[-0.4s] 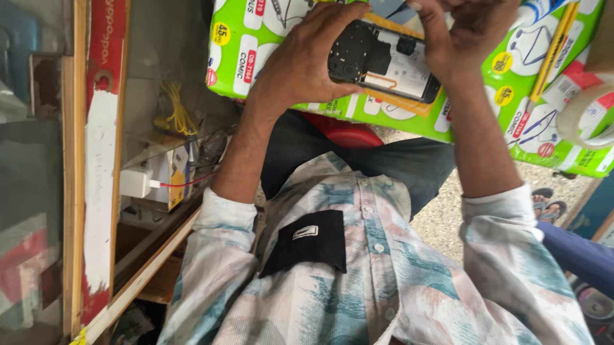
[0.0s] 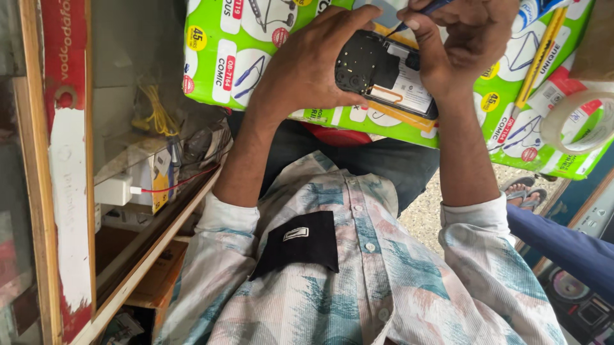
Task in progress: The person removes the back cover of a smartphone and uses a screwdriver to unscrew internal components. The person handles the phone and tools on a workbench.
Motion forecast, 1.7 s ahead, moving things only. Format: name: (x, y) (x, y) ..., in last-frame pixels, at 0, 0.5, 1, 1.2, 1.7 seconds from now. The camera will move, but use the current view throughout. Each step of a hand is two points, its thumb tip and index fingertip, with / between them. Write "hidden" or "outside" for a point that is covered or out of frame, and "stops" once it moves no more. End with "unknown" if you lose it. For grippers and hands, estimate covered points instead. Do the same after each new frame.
blue precision screwdriver: (424, 11) (415, 18) (411, 28) (422, 21) (420, 17)
left hand: (361, 106)/(375, 10) (361, 107)/(375, 16) (364, 105)/(376, 14) (362, 106)/(378, 11) (368, 91)/(373, 13)
right hand: (410, 14)/outside (388, 33)/(432, 9) (397, 41)/(434, 24) (397, 35)/(447, 11) (396, 30)/(440, 7)

